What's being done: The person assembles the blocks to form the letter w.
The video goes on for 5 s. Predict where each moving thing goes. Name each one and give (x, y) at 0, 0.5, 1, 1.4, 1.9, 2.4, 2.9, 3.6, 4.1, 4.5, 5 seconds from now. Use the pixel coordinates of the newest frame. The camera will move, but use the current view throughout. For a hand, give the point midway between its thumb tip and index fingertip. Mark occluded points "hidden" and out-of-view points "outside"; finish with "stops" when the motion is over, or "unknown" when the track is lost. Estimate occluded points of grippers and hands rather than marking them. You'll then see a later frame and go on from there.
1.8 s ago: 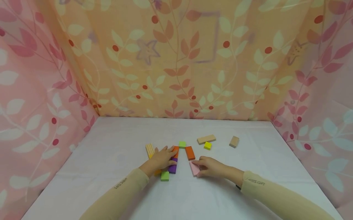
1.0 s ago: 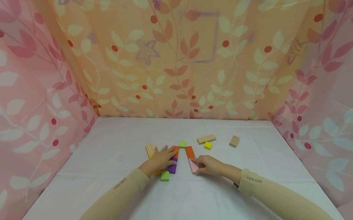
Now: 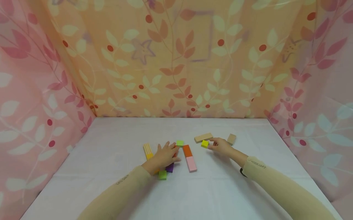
small yellow square block: (205, 144) (205, 145) (205, 147) (204, 157) (202, 171) (200, 175) stops
left hand: (180, 154) (191, 156) stops
right hand: (208, 145) (206, 147) (207, 149) (206, 161) (204, 174) (202, 178) (206, 169) (226, 142) (233, 137) (232, 139) (227, 144)

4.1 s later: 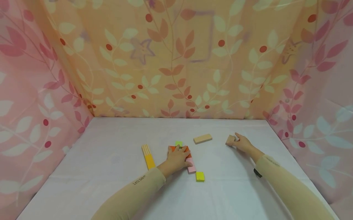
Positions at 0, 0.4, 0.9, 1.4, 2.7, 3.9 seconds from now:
short plain wooden block: (231, 141) (231, 141) (226, 145) (218, 156) (207, 166) (211, 163)
right hand: (233, 138) (232, 141) (227, 145) (218, 155) (206, 166) (211, 161)

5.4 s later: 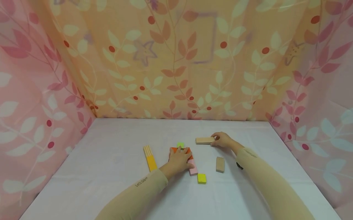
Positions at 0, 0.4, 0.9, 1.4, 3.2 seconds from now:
short plain wooden block: (220, 164) (220, 164) (220, 164) (220, 164) (220, 156)
long plain wooden block: (205, 141) (210, 143) (210, 158) (211, 162) (210, 165)
right hand: (211, 142) (213, 137) (211, 150) (211, 157) (219, 155)

